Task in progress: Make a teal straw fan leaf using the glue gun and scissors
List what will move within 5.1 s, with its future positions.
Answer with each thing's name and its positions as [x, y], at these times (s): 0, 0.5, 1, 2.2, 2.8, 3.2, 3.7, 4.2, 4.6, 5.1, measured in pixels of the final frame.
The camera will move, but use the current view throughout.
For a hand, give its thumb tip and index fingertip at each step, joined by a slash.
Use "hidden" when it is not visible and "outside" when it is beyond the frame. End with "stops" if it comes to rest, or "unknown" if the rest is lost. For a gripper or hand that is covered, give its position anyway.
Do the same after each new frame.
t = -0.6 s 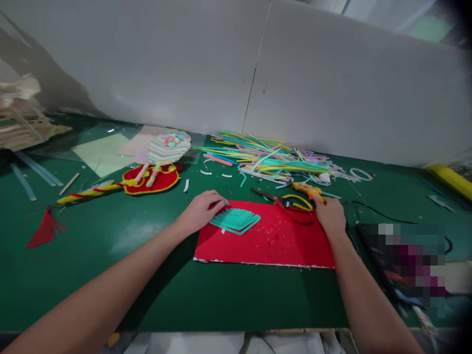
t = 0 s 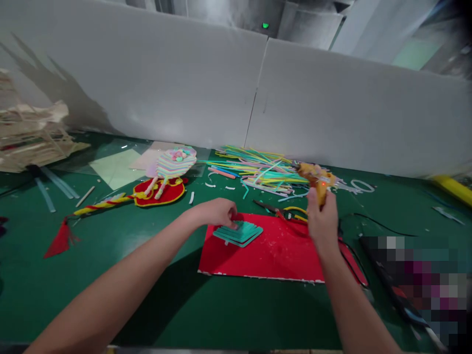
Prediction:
teal straw fan leaf: [239, 232] [240, 233] [241, 214] [243, 193] stops
yellow hot glue gun: [316, 180] [296, 191] [298, 191] [278, 202] [277, 202] [279, 201] [282, 200] [286, 198] [290, 197] [295, 195]
left hand: [236, 230]/[236, 219] [233, 232]/[242, 224] [238, 217]/[231, 213] [244, 194]/[246, 191] stops
right hand: [312, 193]/[312, 192] [286, 203]/[295, 201] [289, 204]/[295, 204] [274, 217]/[281, 210] [274, 218]/[281, 210] [276, 216]/[283, 210] [279, 215]/[286, 208] [282, 214]/[289, 207] [285, 213]/[293, 206] [288, 212]/[298, 205]

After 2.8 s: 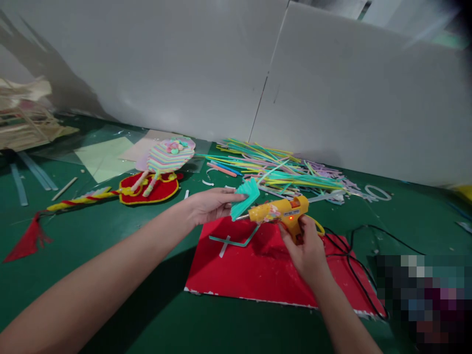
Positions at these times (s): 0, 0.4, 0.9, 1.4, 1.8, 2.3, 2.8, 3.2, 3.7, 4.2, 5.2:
teal straw fan leaf: [244, 199] [244, 198] [245, 199] [246, 199] [246, 199] [246, 199] [247, 200] [249, 202] [250, 204] [251, 207] [252, 210]
yellow hot glue gun: [286, 212] [288, 212] [292, 210] [296, 208] [301, 206] [307, 205] [311, 203] [313, 202] stops
left hand: [247, 199]/[248, 195] [246, 198]/[248, 195] [246, 199]/[249, 196] [246, 198]/[251, 197] [247, 200]/[250, 197] [247, 200]/[252, 198] [248, 202]/[254, 199] [252, 205]/[253, 202] [253, 207]/[255, 203] [256, 209]/[255, 206] [256, 214]/[257, 211]
right hand: [280, 230]/[289, 220] [283, 228]/[291, 221] [285, 227]/[295, 218] [289, 225]/[298, 217] [293, 224]/[303, 216] [297, 223]/[309, 215] [301, 220]/[313, 214] [303, 220]/[313, 212] [304, 219]/[314, 211] [305, 219]/[314, 211] [301, 218]/[315, 213]

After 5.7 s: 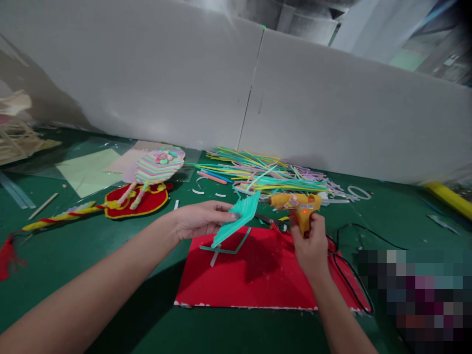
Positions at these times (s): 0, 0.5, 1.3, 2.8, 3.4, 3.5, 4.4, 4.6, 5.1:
teal straw fan leaf: [238, 217] [239, 219] [231, 206] [235, 214] stops
yellow hot glue gun: [301, 206] [302, 205] [304, 217] [301, 201] [300, 202] [300, 202] [302, 201] stops
left hand: [241, 220]/[244, 217] [241, 223]/[245, 219] [233, 208]/[235, 204] [238, 216]/[240, 212] [238, 218]/[238, 217] stops
right hand: [292, 222]/[302, 216] [293, 221]/[303, 216] [292, 225]/[291, 242] [289, 215]/[298, 218] [287, 218]/[298, 225] [287, 218]/[298, 224] stops

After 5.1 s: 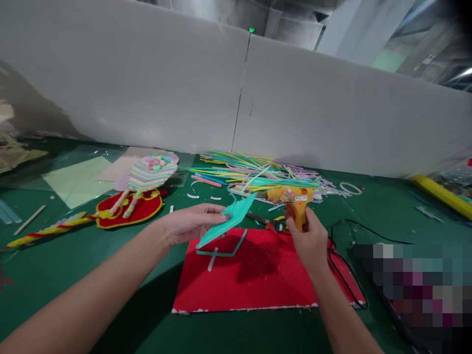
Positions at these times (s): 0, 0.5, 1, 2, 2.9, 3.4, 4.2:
teal straw fan leaf: [230, 218] [230, 220] [226, 225] [225, 240] [227, 242] stops
yellow hot glue gun: [296, 200] [291, 204] [289, 218] stops
left hand: [232, 220]/[234, 220] [233, 223]/[232, 223] [228, 227]/[215, 227] [228, 241]/[214, 237] [228, 243]/[218, 241] [227, 244]/[222, 244] [235, 237]/[240, 236]
right hand: [288, 215]/[295, 221] [284, 214]/[292, 220] [271, 224]/[271, 226] [238, 255]/[239, 260] [237, 255]/[239, 258] [237, 256]/[239, 258] [255, 233]/[249, 232]

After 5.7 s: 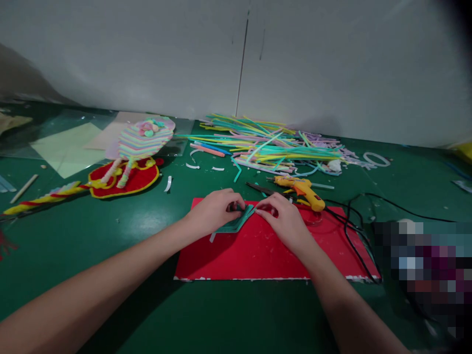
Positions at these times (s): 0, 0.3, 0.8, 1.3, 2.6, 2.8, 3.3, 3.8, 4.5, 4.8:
left hand: [238, 213]/[244, 211] [238, 213]/[243, 211] [238, 214]/[243, 211] [240, 210]/[244, 211] [236, 232]/[236, 229] stops
right hand: [258, 209]/[256, 210] [257, 210]/[256, 210] [256, 208]/[254, 209] [259, 207]/[253, 205] [256, 208]/[247, 206] [257, 208]/[248, 206] [256, 210]/[253, 210] [248, 219]/[252, 216] stops

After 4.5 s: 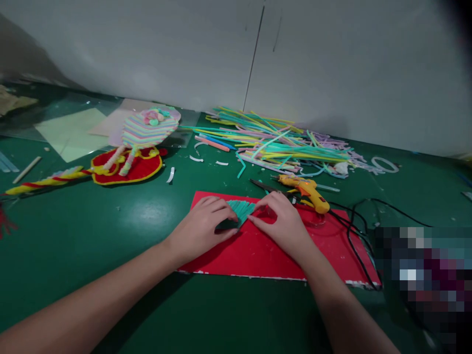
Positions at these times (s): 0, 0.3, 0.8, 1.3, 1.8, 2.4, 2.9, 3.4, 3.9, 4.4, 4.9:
left hand: [237, 229]/[238, 225] [237, 228]/[237, 224] [237, 229]/[236, 225] [237, 229]/[236, 224] [237, 228]/[237, 224] [237, 228]/[237, 224] [237, 228]/[237, 225] [238, 229]/[237, 225] [237, 228]/[237, 225] [227, 214]/[230, 213] [226, 213]/[229, 211]
right hand: [251, 215]/[256, 214] [252, 214]/[255, 213] [252, 216]/[251, 213] [256, 212]/[254, 212] [253, 214]/[250, 215] [254, 214]/[252, 215] [253, 214]/[251, 214] [254, 214]/[253, 212] [263, 207]/[259, 207] [340, 168]/[340, 171] [341, 172]/[339, 173]

